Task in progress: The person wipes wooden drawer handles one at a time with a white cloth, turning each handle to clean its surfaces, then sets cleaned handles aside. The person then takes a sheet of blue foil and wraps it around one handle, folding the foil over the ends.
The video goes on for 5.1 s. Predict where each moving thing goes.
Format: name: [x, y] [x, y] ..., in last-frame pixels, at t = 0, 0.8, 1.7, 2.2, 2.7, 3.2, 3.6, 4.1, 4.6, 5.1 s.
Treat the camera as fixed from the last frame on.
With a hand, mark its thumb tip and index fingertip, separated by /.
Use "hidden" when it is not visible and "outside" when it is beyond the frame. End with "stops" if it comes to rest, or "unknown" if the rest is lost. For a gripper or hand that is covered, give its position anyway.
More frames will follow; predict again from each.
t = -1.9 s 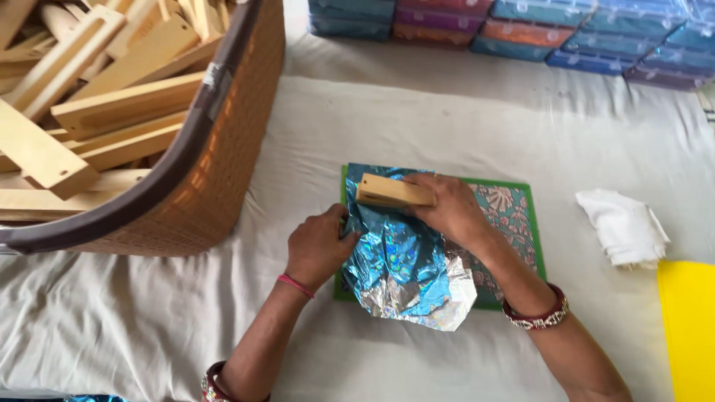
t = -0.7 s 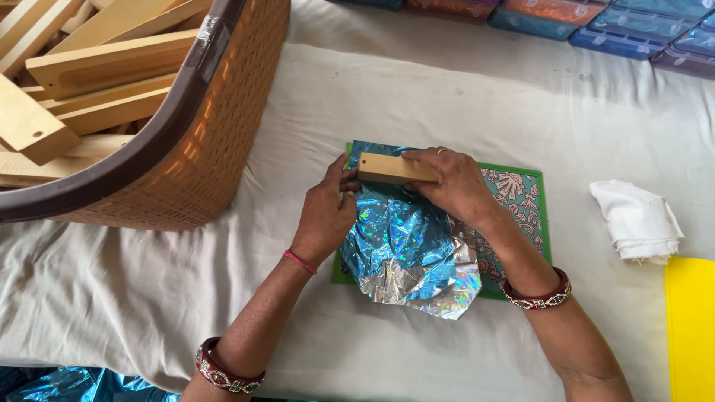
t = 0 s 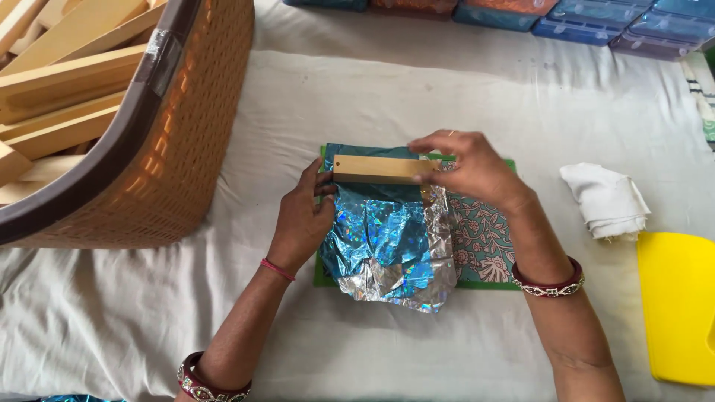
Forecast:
wooden drawer handle: [387, 170] [386, 170] [386, 169] [386, 161] [386, 161] [386, 161] [386, 161] [376, 159] [384, 163] [384, 167]
left hand: [328, 197]/[320, 156] [328, 194]/[320, 155] [330, 172]/[315, 141] [325, 138]/[307, 118] [325, 149]/[317, 122] [327, 149]/[322, 142] [333, 148]/[329, 144] [321, 150]/[321, 142] [327, 151]/[323, 144] [349, 168]/[330, 143]
right hand: [415, 175]/[410, 142] [407, 191]/[395, 157] [403, 186]/[398, 148] [412, 164]/[410, 137] [430, 144]/[430, 134] [437, 157]/[439, 152] [449, 152]/[448, 150] [421, 156]/[419, 139] [422, 164]/[424, 139] [422, 165]/[424, 142]

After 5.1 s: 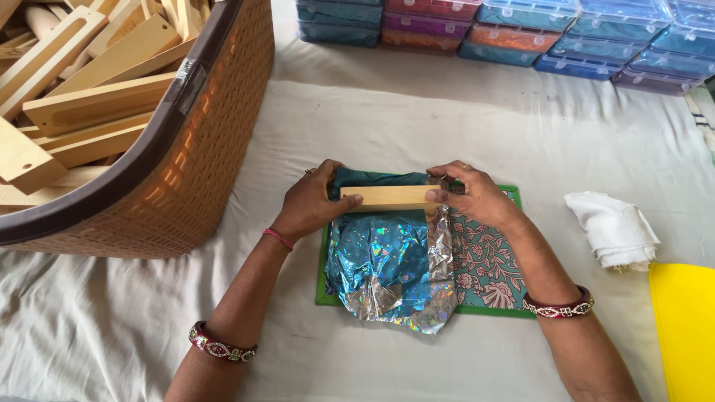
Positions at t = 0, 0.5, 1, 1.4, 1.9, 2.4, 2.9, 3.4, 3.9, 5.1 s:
blue foil sheet: [390, 255] [389, 254] [388, 241] [386, 239] [387, 237] [392, 238] [392, 239] [391, 239] [387, 228] [388, 225]
left hand: [358, 197]/[341, 173] [361, 211]/[353, 179] [355, 205]/[355, 184] [350, 207]/[352, 192] [349, 204]/[344, 194] [356, 211]/[332, 206] [364, 204]/[355, 173] [359, 217]/[357, 183] [352, 208]/[349, 177] [350, 208]/[358, 182]
right hand: [428, 196]/[431, 174] [429, 212]/[427, 178] [421, 212]/[427, 184] [433, 190]/[433, 173] [422, 204]/[417, 183] [424, 207]/[421, 186] [423, 211]/[421, 189] [422, 224]/[424, 197] [419, 222]/[419, 190] [415, 210]/[417, 192]

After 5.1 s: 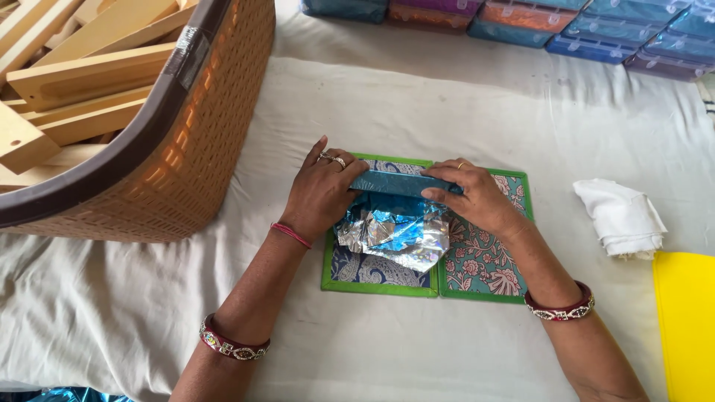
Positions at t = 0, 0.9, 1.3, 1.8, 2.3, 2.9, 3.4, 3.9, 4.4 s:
blue foil sheet: [395, 212] [389, 201] [390, 202] [387, 202] [383, 197] [382, 195] [389, 192] [413, 149] [400, 206]
left hand: [356, 194]/[364, 167] [351, 185]/[347, 156] [353, 190]/[346, 164] [339, 171]/[341, 158] [349, 192]/[343, 175] [346, 211]/[344, 181] [345, 205]/[346, 173] [359, 166]/[361, 133] [361, 231]/[359, 191]
right hand: [423, 197]/[425, 178] [415, 211]/[418, 173] [418, 196]/[417, 171] [412, 210]/[410, 182] [413, 210]/[416, 180] [410, 219]/[415, 182] [416, 222]/[420, 179] [479, 150]/[475, 136] [440, 221]/[438, 199]

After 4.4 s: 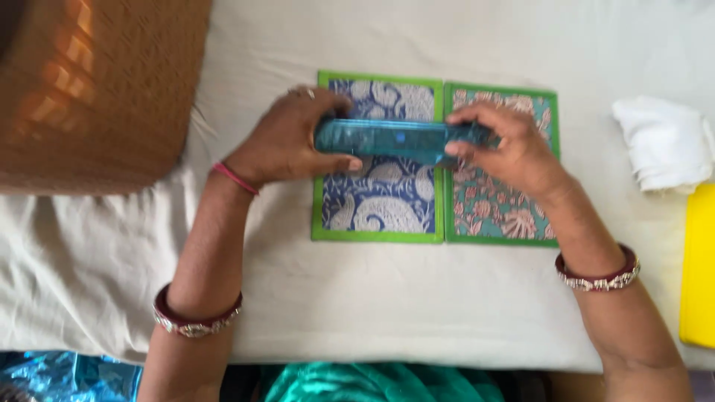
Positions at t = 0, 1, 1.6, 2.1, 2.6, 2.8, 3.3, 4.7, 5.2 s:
blue foil sheet: [400, 140] [396, 149] [390, 153] [404, 148] [384, 142] [412, 102] [467, 28] [479, 27] [479, 27]
white cloth: [668, 143] [668, 143] [668, 143] [668, 143] [668, 143] [668, 143] [668, 143] [602, 115] [571, 92]
left hand: [354, 172]/[350, 124] [328, 118]/[294, 155] [329, 128]/[317, 93] [358, 163]/[361, 131] [363, 164]/[363, 102] [356, 129]/[339, 70] [348, 126]/[347, 84] [346, 127]/[347, 91] [349, 153]/[353, 119]
right hand: [447, 156]/[446, 129] [437, 177]/[440, 139] [432, 178]/[436, 142] [481, 163]/[483, 117] [419, 168]/[410, 124] [450, 129]/[446, 89] [498, 51]/[499, 6] [585, 110]/[608, 92] [559, 102]/[584, 74]

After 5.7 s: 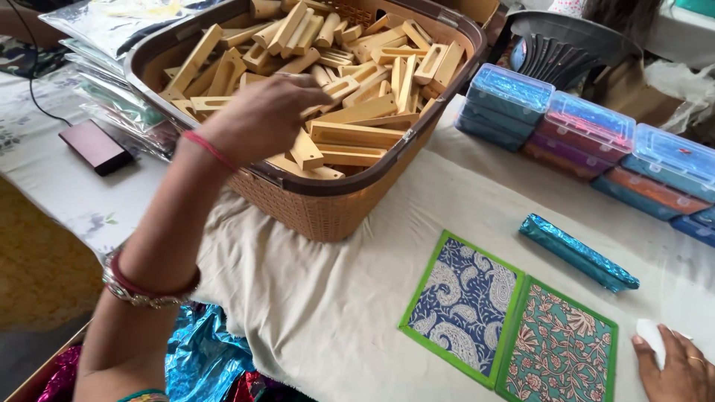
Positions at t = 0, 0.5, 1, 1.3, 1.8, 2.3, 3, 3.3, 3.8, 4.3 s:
white cloth: [651, 338] [650, 339] [649, 342] [649, 339] [651, 338] [653, 339] [647, 339] [648, 339] [649, 340] [673, 351]
wooden drawer handle: [302, 147] [297, 139] [328, 56] [350, 70] [354, 106] [340, 55] [366, 78] [366, 82] [357, 42] hidden
wooden drawer handle: hidden hidden hidden hidden hidden hidden [381, 109] [378, 102] [354, 61] hidden
left hand: [304, 122]/[340, 102] [274, 138]/[309, 119] [308, 87]/[306, 73] [348, 96]/[327, 78] [332, 121]/[328, 106] [331, 86]/[320, 72] [356, 123]/[350, 98] [365, 125]/[354, 113] [354, 72]/[331, 76] [406, 100]/[396, 104]
right hand: [635, 339]/[665, 329] [637, 342]/[670, 330] [636, 345]/[667, 335] [636, 347]/[666, 336] [637, 343]/[667, 336] [637, 343]/[666, 338] [634, 343]/[662, 332] [634, 341]/[663, 331] [635, 342]/[663, 331] [654, 353]/[680, 343]

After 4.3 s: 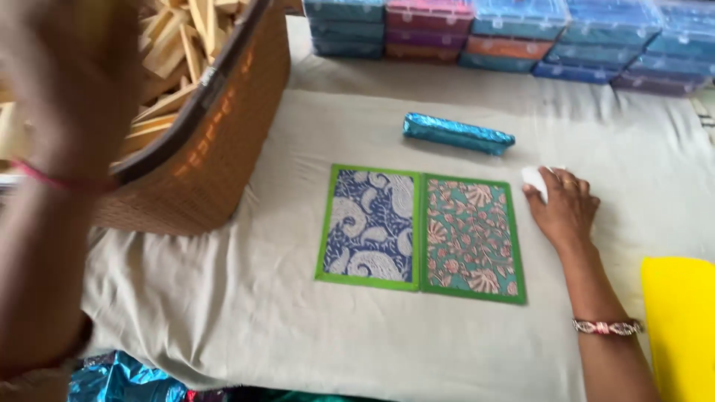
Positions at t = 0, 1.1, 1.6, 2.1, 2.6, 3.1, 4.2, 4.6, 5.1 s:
white cloth: [535, 181] [495, 190] [414, 197] [391, 231] [394, 223] [384, 203] [446, 201] [383, 218] [438, 195]
wooden drawer handle: hidden [390, 212] [389, 219] [395, 211] [393, 210] [390, 205] [401, 207] [417, 208] [398, 204]
left hand: [149, 38]/[145, 47] [368, 195]/[391, 215] [370, 196]/[392, 229] [368, 194]/[396, 229] [365, 193]/[400, 220] [362, 195]/[390, 219] [390, 226]/[366, 185] [381, 236]/[373, 176] [382, 220]/[382, 200]
right hand: [526, 190]/[542, 173] [492, 189]/[500, 164] [423, 207]/[414, 196] [406, 241]/[393, 229] [409, 232]/[398, 218] [403, 222]/[389, 205] [453, 197]/[444, 183] [398, 239]/[381, 218] [449, 207]/[439, 182]

